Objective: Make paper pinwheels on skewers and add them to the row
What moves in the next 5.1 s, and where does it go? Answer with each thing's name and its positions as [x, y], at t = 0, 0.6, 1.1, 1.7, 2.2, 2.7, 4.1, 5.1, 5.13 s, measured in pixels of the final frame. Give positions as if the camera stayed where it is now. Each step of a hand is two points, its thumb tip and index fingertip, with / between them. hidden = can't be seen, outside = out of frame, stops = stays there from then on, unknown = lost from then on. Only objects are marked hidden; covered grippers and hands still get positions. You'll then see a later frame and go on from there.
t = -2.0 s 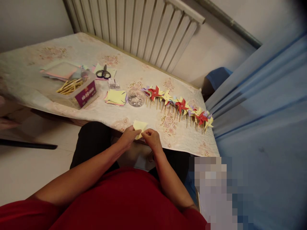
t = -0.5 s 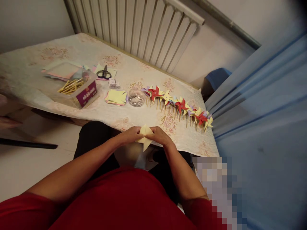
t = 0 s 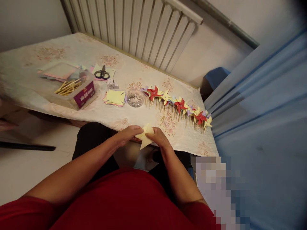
yellow paper pinwheel: [146, 135] [145, 123] [145, 117] [144, 115] [145, 114] [145, 114] [145, 115] [144, 120] [144, 120]
left hand: [146, 131]/[145, 134] [147, 122]/[147, 122] [145, 115]/[147, 116] [144, 113]/[146, 113] [144, 115]/[147, 115] [144, 116]/[148, 116] [146, 116]/[146, 117] [142, 121]/[145, 121] [142, 121]/[145, 121]
right hand: [147, 134]/[145, 135] [147, 123]/[146, 123] [148, 116]/[149, 117] [148, 118]/[145, 117] [145, 117]/[145, 120] stops

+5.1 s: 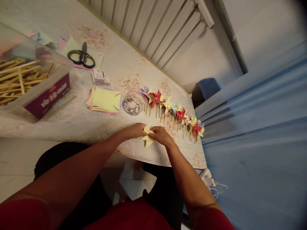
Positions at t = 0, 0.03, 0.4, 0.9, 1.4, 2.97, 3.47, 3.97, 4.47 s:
yellow paper pinwheel: [148, 135] [148, 135] [151, 130] [148, 126] stops
left hand: [145, 136]/[148, 136] [145, 136]/[148, 136] [151, 124]/[150, 127] [150, 127]/[151, 125] [149, 126]/[151, 123] [148, 126]/[148, 124] unknown
right hand: [149, 134]/[150, 137] [149, 134]/[150, 137] [153, 129]/[153, 131] [150, 127]/[150, 129] [150, 126]/[149, 127] [154, 134]/[152, 131] [154, 135]/[151, 134] [153, 135]/[152, 133] [151, 132]/[149, 131]

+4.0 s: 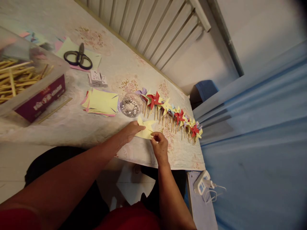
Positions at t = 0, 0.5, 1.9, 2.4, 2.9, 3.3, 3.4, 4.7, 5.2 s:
right hand: [151, 138]/[151, 135] [150, 135]/[148, 134] [149, 132]/[149, 136] [149, 131]/[148, 136] [149, 131]/[150, 133] [148, 132]/[148, 134] [148, 132]/[148, 134] [132, 110]/[130, 110] [135, 105]/[133, 106]

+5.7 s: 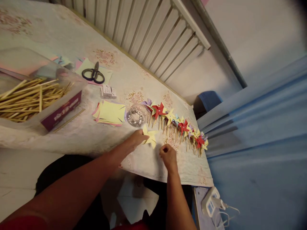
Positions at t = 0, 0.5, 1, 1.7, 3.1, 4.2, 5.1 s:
small metal thumbtack: [162, 149] [154, 152] [154, 153] [150, 151] hidden [152, 137] [151, 137]
right hand: [162, 149]/[162, 150] [156, 154]/[152, 155] [156, 154]/[153, 156] [152, 152]/[149, 153] [154, 152]/[151, 153] [154, 137]/[152, 139] [154, 137]/[152, 140]

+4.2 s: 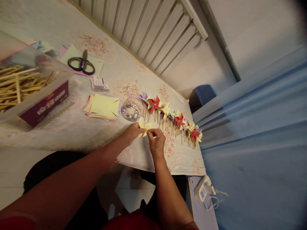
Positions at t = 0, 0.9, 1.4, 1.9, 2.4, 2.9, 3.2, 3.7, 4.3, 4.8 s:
left hand: [149, 130]/[149, 128] [149, 131]/[149, 130] [147, 132]/[147, 131] [146, 132]/[145, 132] [145, 132]/[146, 132] stops

